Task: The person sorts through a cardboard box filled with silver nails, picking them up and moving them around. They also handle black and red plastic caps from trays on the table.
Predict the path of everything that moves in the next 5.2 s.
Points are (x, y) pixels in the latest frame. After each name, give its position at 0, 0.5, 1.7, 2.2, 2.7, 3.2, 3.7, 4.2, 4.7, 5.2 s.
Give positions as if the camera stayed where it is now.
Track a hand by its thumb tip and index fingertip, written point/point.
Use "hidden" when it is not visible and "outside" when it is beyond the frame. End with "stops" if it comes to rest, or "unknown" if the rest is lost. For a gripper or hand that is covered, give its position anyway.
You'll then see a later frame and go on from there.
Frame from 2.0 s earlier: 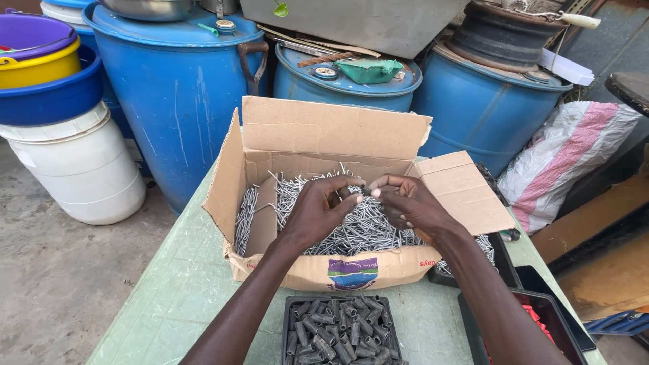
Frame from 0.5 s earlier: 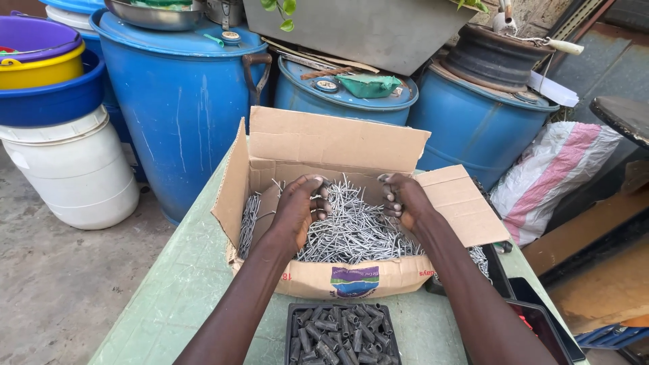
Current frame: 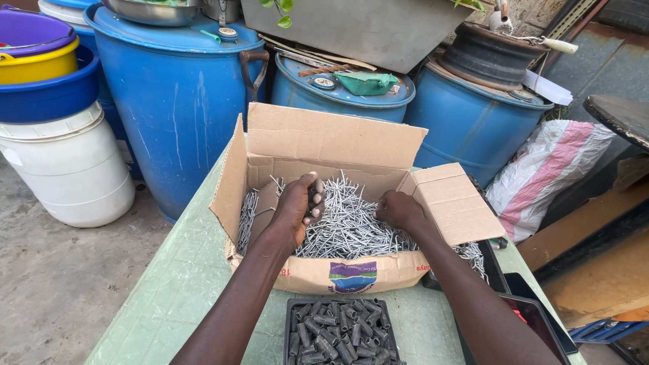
handful of black plastic caps: (312, 198) (316, 201) (331, 210) (333, 209) (331, 208) (327, 203) (328, 206) (327, 206) stops
left hand: (315, 176)/(322, 190) (323, 180)/(328, 192) (340, 193)/(350, 204) (340, 192)/(350, 203) (340, 193)/(350, 202) (331, 187)/(337, 193) (330, 186)/(337, 202) (332, 188)/(340, 201) (328, 189)/(343, 196) (322, 188)/(339, 193)
right hand: (378, 210)/(380, 210) (379, 208)/(382, 210) (375, 220)/(366, 218) (369, 225)/(365, 226) (368, 224)/(363, 227) (379, 186)/(369, 183) (360, 215)/(359, 225) (357, 224)/(354, 224) (352, 227)/(349, 228) (369, 211)/(363, 215)

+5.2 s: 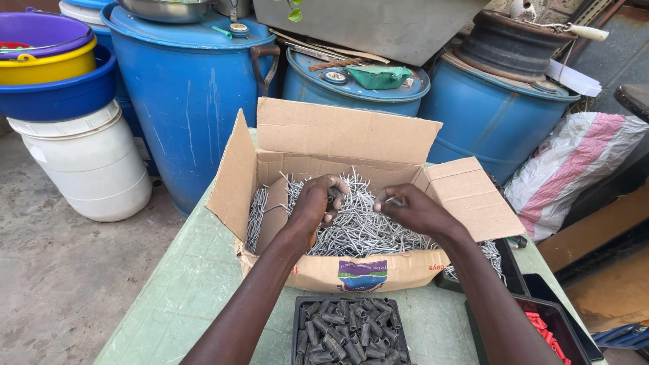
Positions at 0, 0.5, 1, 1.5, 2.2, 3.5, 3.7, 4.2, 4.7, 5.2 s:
handful of black plastic caps: (332, 201) (341, 206) (313, 200) (357, 246) (445, 336) hidden hidden hidden hidden hidden
left hand: (332, 184)/(349, 189) (347, 190)/(361, 194) (296, 170)/(321, 170) (414, 210)/(415, 189) (414, 299)/(424, 282) (332, 325)/(359, 308) (332, 333)/(360, 308) (337, 334)/(363, 305) (318, 323)/(353, 306) (306, 327)/(344, 294)
right hand: (380, 207)/(373, 212) (372, 185)/(362, 183) (359, 179)/(349, 193) (387, 197)/(374, 213) (469, 300)/(456, 309) (446, 328)/(404, 311) (447, 325)/(404, 306) (455, 344)/(412, 310) (465, 346)/(422, 307) (469, 361)/(428, 303)

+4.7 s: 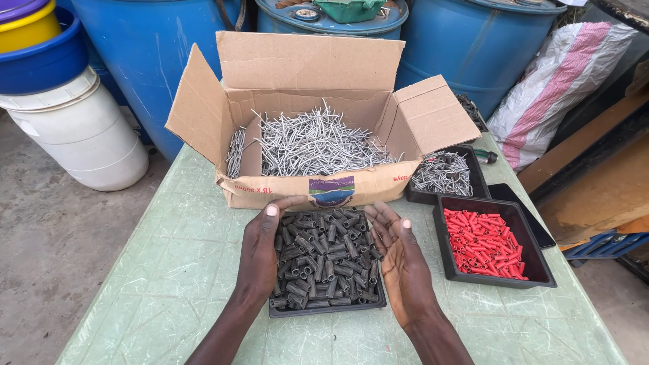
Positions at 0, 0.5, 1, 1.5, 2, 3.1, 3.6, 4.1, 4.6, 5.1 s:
left hand: (272, 206)/(308, 198) (260, 207)/(300, 190) (271, 209)/(306, 189) (267, 211)/(303, 192) (273, 212)/(305, 189) (337, 125)/(342, 104) (326, 104)/(343, 103) (314, 91)/(338, 85) (320, 97)/(337, 96) (324, 98)/(339, 90)
right hand: (406, 221)/(376, 202) (403, 226)/(381, 197) (352, 258)/(363, 211) (368, 253)/(377, 210) (388, 241)/(382, 208) (375, 127)/(369, 120) (366, 129)/(364, 130) (366, 132)/(358, 128) (372, 124)/(372, 120) (381, 84)/(378, 79)

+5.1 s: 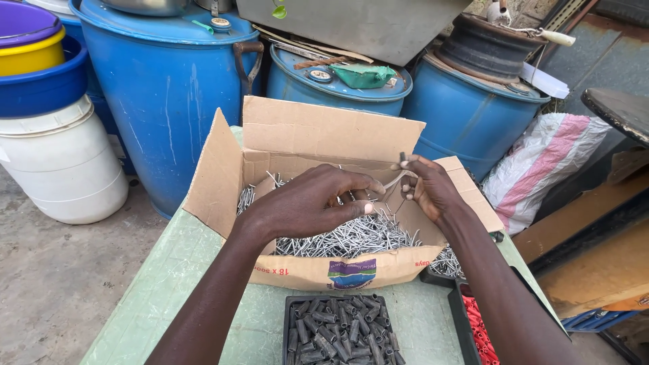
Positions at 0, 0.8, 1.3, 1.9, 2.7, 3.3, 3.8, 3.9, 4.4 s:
open cardboard box of nails: (332, 205) (332, 205) (332, 205) (331, 206) (319, 214) (319, 213) (338, 200) (335, 206) (335, 206)
handful of black plastic caps: (405, 162) hidden hidden (395, 190) (386, 227) (382, 211) (437, 192) (423, 197) hidden
left hand: (368, 203)/(381, 191) (373, 207)/(389, 192) (369, 234)/(374, 226) (388, 281)/(366, 280) (387, 296)/(376, 289) (379, 299)/(374, 293) (383, 280)/(383, 274) (375, 240)/(374, 244) (361, 221)/(360, 224)
right hand: (402, 167)/(398, 161) (378, 216)/(377, 208) (383, 219)/(386, 214) (391, 177)/(402, 193) (383, 242)/(386, 240) (375, 220)/(375, 223) (426, 161)/(423, 183) (409, 173)/(415, 194) (395, 228)/(389, 232)

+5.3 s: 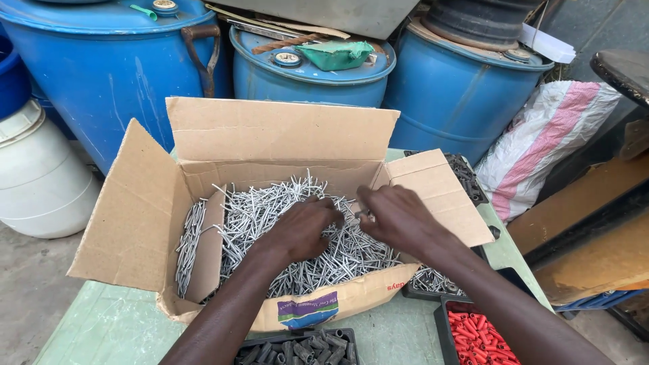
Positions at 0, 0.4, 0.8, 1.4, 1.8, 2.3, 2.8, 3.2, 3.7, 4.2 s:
left hand: (324, 240)/(336, 230) (334, 244)/(337, 245) (335, 231)/(335, 233) (328, 197)/(332, 196) (327, 207)/(334, 198) (332, 211)/(338, 206) (325, 204)/(332, 201) (313, 189)/(319, 186) (312, 199)/(323, 196) (309, 225)/(314, 226)
right hand: (365, 220)/(364, 210) (393, 180)/(388, 194) (408, 152)/(405, 182) (353, 221)/(349, 215) (367, 236)/(362, 229) (351, 223)/(353, 216) (352, 229)/(356, 222) (352, 226)/(353, 223) (340, 175)/(348, 196) (349, 206)/(346, 212)

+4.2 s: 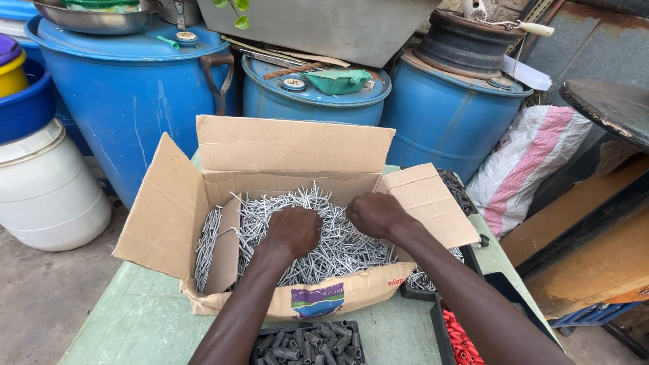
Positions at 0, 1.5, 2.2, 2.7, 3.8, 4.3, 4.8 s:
left hand: (314, 230)/(318, 232) (318, 230)/(322, 230) (318, 234)/(320, 236) (317, 235)/(318, 238) (316, 234)/(315, 241) (316, 234)/(319, 237) (324, 194)/(333, 182)
right hand: (350, 214)/(347, 220) (355, 218)/(354, 229) (337, 217)/(327, 218) (345, 214)/(337, 214) (334, 228)/(333, 227) (339, 213)/(339, 215) (348, 177)/(333, 198)

